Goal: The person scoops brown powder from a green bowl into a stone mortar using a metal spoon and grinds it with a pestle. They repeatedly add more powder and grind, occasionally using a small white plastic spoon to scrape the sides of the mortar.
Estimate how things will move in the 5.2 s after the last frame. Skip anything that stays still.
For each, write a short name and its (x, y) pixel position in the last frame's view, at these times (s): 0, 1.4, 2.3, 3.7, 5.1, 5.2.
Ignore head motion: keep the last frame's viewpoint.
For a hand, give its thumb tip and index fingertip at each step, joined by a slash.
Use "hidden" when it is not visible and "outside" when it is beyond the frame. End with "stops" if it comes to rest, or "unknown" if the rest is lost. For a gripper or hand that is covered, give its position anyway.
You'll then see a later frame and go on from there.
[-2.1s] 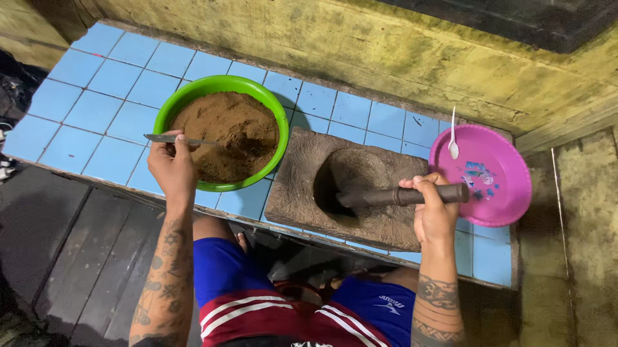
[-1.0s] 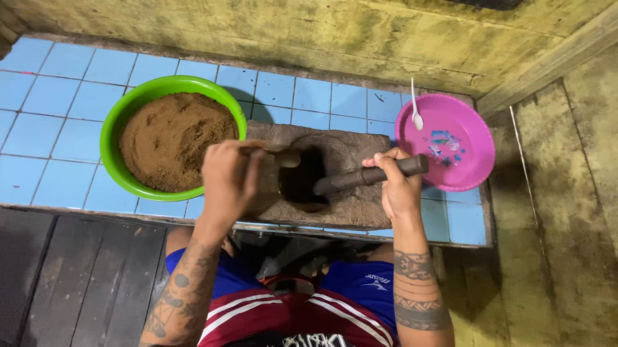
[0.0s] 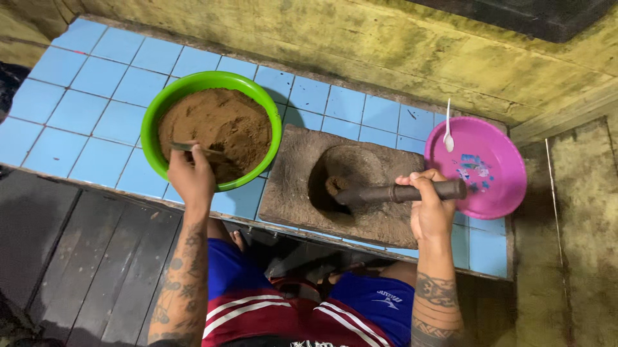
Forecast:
metal spoon: (203, 151) (320, 161) (178, 141) (199, 156) (322, 155) (328, 158)
left hand: (194, 147)/(195, 144) (318, 159)/(306, 163) (164, 138)/(169, 138) (183, 155)/(187, 150) (308, 146)/(313, 142) (317, 150)/(321, 147)

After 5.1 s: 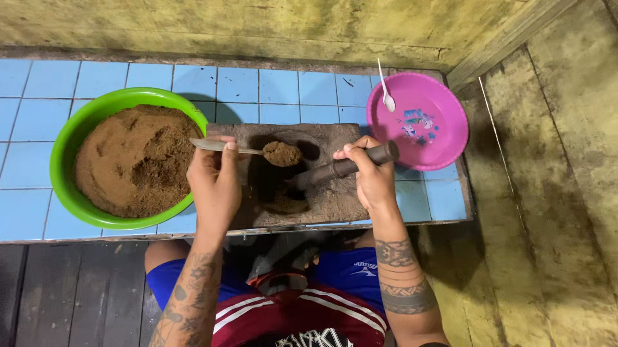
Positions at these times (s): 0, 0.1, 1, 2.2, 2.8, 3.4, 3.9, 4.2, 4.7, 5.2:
metal spoon: (245, 150) (252, 153) (258, 160) (262, 156) (260, 155) (262, 161) (243, 155) (145, 166) (120, 195) (134, 186)
dark cylindrical pestle: (345, 167) (345, 167) (348, 167) (347, 168) (357, 186) (347, 174) stops
left hand: (226, 145)/(232, 139) (236, 147)/(241, 143) (245, 151)/(250, 156) (257, 156)/(260, 152) (253, 154)/(257, 151) (257, 159)/(261, 157) (224, 151)/(229, 146) (117, 170)/(121, 162) (105, 196)/(113, 194) (123, 184)/(126, 180)
right hand: (345, 148)/(349, 155) (346, 147)/(349, 155) (348, 150)/(351, 158) (349, 145)/(352, 161) (375, 168)/(375, 189) (358, 152)/(361, 173) (361, 151)/(366, 170) stops

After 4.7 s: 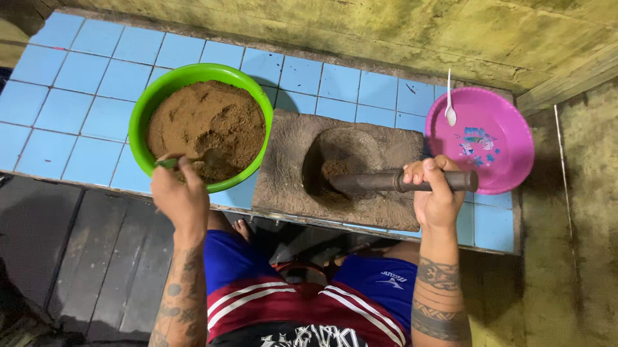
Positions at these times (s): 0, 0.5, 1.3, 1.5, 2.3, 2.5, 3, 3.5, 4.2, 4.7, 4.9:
metal spoon: (188, 161) (199, 155) (186, 146) (183, 136) (305, 142) (308, 145) (311, 147) (311, 148) (314, 149) (313, 146) (314, 142)
left hand: (176, 159)/(183, 159) (191, 151)/(194, 148) (168, 147)/(172, 141) (164, 136)/(169, 129) (287, 134)/(291, 128) (291, 136)/(296, 132) (295, 137)/(300, 132) (296, 140)/(302, 136) stops

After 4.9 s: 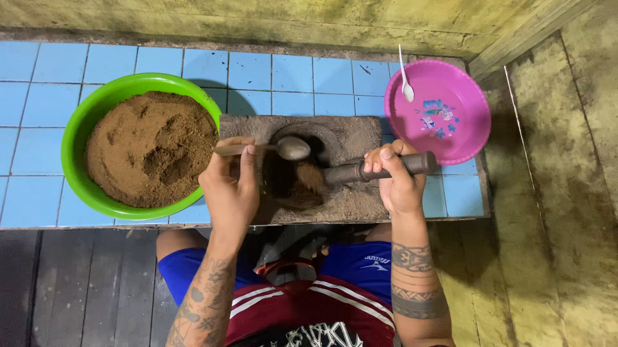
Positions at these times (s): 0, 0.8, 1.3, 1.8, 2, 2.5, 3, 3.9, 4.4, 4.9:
metal spoon: (263, 147) (141, 162) (149, 188) (141, 171) (116, 189) (146, 170) (134, 179) (183, 139) (256, 149) (260, 150)
left hand: (247, 146)/(253, 141) (116, 169)/(120, 161) (131, 187)/(135, 184) (128, 172)/(130, 168) (101, 188)/(101, 190) (148, 172)/(145, 171) (117, 181)/(120, 176) (162, 136)/(163, 129) (236, 142)/(241, 138) (245, 145)/(249, 138)

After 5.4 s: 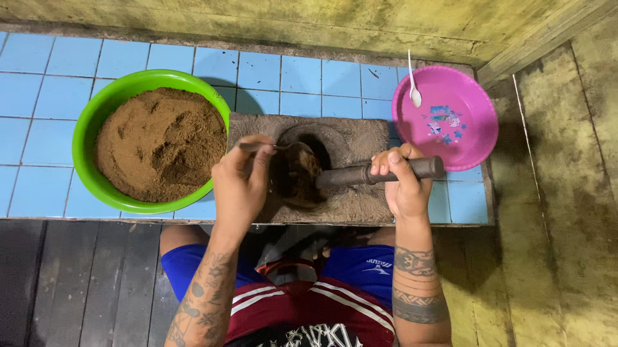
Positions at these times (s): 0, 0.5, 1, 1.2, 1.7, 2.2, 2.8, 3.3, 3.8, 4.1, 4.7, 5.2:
metal spoon: (276, 147) (294, 158) (244, 145) (233, 144) (137, 170) (163, 167) (160, 170) stops
dark cylindrical pestle: (379, 173) (380, 173) (377, 174) (377, 173) (378, 173) (376, 174) (376, 173) (371, 173) (351, 174) (298, 174) (272, 177) (279, 210)
left hand: (267, 147)/(274, 143) (289, 160)/(294, 161) (219, 143)/(229, 138) (204, 143)/(213, 137) (112, 178)/(117, 173) (167, 164)/(163, 166) (159, 165)/(152, 173) (192, 198)/(155, 196) (342, 198)/(343, 160) (320, 174)/(316, 170) (286, 156)/(286, 177) (306, 190)/(296, 221)
right hand: (391, 155)/(394, 169) (391, 155)/(393, 169) (391, 154)/(393, 168) (392, 153)/(393, 167) (393, 152)/(395, 167) (393, 152)/(394, 167) (391, 151)/(394, 166) (374, 151)/(377, 167) (337, 181)/(334, 134) (359, 159)/(373, 128) (354, 157)/(379, 129) (355, 157)/(375, 132)

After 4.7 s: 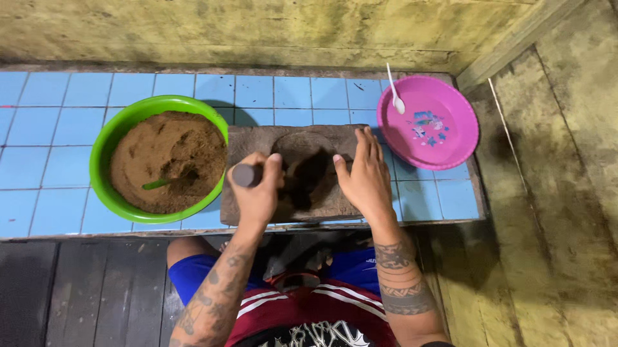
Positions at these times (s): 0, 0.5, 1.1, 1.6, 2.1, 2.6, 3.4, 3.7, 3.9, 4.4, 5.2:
metal spoon: (168, 182) (168, 182) (168, 182) (168, 182) (168, 182) (171, 171) (153, 178) (155, 174) (150, 178) (137, 180) (119, 170)
dark cylindrical pestle: (265, 176) (269, 199) (306, 197) (353, 183) (353, 173) stops
left hand: (275, 157)/(277, 176) (290, 180)/(284, 208) (328, 188)/(315, 208) (360, 202)/(362, 157) (166, 203)/(138, 215) (166, 167)/(172, 175) (145, 175)/(152, 178) (155, 173)/(160, 173) (141, 176)/(145, 171) (126, 178)/(133, 174) (99, 169)/(106, 164)
right hand: (338, 157)/(358, 131) (338, 157)/(354, 134) (340, 156)/(351, 137) (375, 180)/(377, 147) (385, 163)/(385, 147) (390, 157)/(393, 147) (393, 154)/(395, 145) (393, 153)/(394, 145) (393, 153)/(394, 145) (393, 153)/(394, 145) (390, 154)/(394, 150)

